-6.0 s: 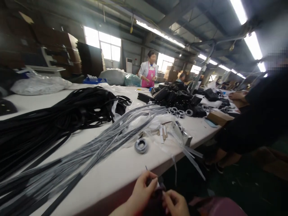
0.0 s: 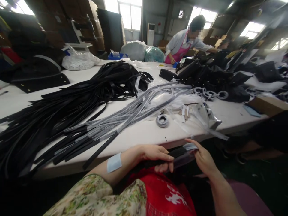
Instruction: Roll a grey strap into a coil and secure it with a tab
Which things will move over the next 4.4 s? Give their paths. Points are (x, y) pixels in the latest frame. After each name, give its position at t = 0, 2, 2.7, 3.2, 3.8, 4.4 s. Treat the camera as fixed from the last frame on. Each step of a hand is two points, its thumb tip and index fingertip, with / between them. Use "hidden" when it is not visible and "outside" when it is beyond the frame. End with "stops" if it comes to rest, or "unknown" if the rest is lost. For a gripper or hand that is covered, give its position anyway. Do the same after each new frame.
grey plastic-sleeved strap: (184, 152) (179, 145) (180, 147) (182, 150) (172, 142) (179, 144)
left hand: (176, 158)/(172, 172) (176, 139)/(179, 139) (181, 136)/(182, 148) (182, 143)/(184, 150) (174, 125)/(182, 136) (181, 133)/(185, 153)

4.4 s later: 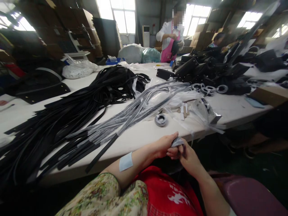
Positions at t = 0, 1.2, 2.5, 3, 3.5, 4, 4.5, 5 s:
grey plastic-sleeved strap: (177, 143) (176, 128) (174, 138) (175, 153) (177, 145) (164, 169) (159, 164) (162, 170)
white and brown paper tab: hidden hidden hidden hidden (184, 110) (184, 110) (183, 111) (181, 126)
left hand: (178, 132)/(183, 152) (170, 113)/(180, 119) (170, 126)/(175, 141) (180, 144)/(179, 143) (173, 133)/(174, 138) (170, 155)/(169, 161) (165, 150)/(167, 160) (165, 154)/(170, 162)
right hand: (176, 149)/(175, 141) (180, 143)/(177, 144) (178, 143)/(168, 144) (177, 152)/(178, 154) (178, 147)/(179, 154) (169, 162)/(171, 167) (183, 118)/(183, 119) (193, 136)/(193, 134)

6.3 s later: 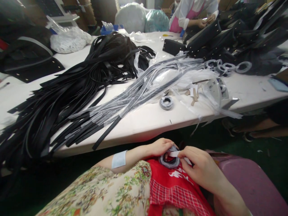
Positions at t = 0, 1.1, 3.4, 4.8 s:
grey plastic-sleeved strap: (170, 158) (170, 161) (173, 143) (176, 147)
white and brown paper tab: (175, 154) (176, 147) hidden (184, 147)
left hand: (174, 144)/(178, 151) (176, 149)/(173, 154) (181, 146)/(176, 145) (179, 152)/(181, 150)
right hand: (184, 158)/(180, 161) (177, 139)/(177, 141) (181, 144)/(179, 145) (240, 91)/(236, 94)

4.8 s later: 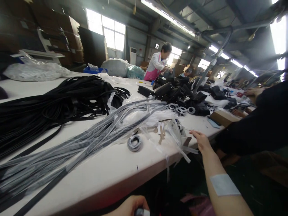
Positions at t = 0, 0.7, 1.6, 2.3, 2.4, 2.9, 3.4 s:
grey plastic-sleeved strap: (140, 212) (142, 206) (142, 214) (138, 214) (138, 213) (142, 199) (142, 206)
white and brown paper tab: (147, 213) (147, 206) (145, 211) (145, 209) (145, 209) (145, 207) (144, 204)
left hand: outside (147, 212)/(149, 205) outside/(149, 210) (145, 215)/(145, 213) (144, 214)/(144, 213) (143, 208)/(144, 208) (143, 213)/(146, 193)
right hand: (190, 131)/(189, 133) (185, 152)/(185, 153) (154, 204)/(148, 205) (157, 203)/(149, 203) (155, 205)/(147, 206) (148, 214)/outside (148, 210)/(147, 213)

